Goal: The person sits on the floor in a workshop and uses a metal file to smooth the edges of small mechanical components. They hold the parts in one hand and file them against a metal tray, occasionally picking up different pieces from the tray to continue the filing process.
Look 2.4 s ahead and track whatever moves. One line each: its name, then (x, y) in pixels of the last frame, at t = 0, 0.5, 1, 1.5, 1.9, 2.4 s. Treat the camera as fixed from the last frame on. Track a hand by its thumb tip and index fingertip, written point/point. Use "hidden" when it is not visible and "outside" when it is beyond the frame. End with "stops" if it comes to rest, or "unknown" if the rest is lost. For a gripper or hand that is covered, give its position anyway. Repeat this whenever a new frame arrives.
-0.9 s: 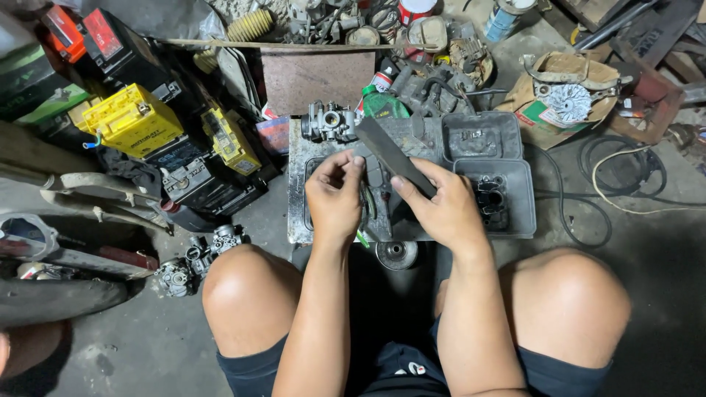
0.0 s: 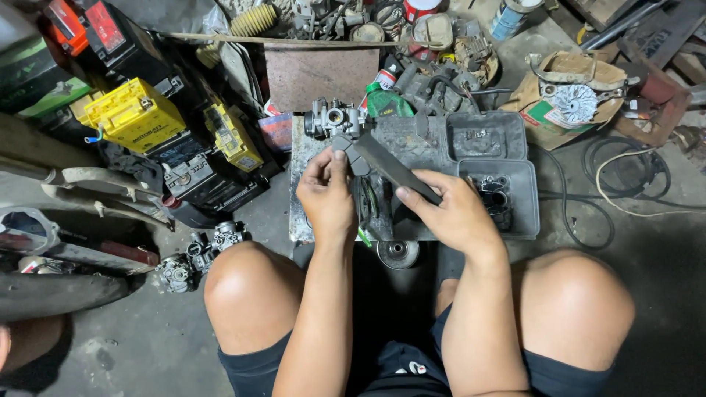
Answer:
flat dark metal file: (398, 171) (396, 171) (396, 164) (415, 145) (406, 158) (409, 154)
small gray brake pad: (351, 154) (345, 153) (361, 160) (382, 164) (388, 173) (387, 168)
left hand: (340, 156)/(338, 150) (336, 154)/(332, 149) (355, 157)/(350, 152) (375, 159)/(370, 154) (380, 160)/(376, 154) (381, 161)/(376, 153)
right hand: (404, 192)/(400, 180) (400, 197)/(400, 182) (399, 190)/(397, 176) (414, 170)/(418, 164) (403, 183)/(414, 165) (410, 175)/(412, 164)

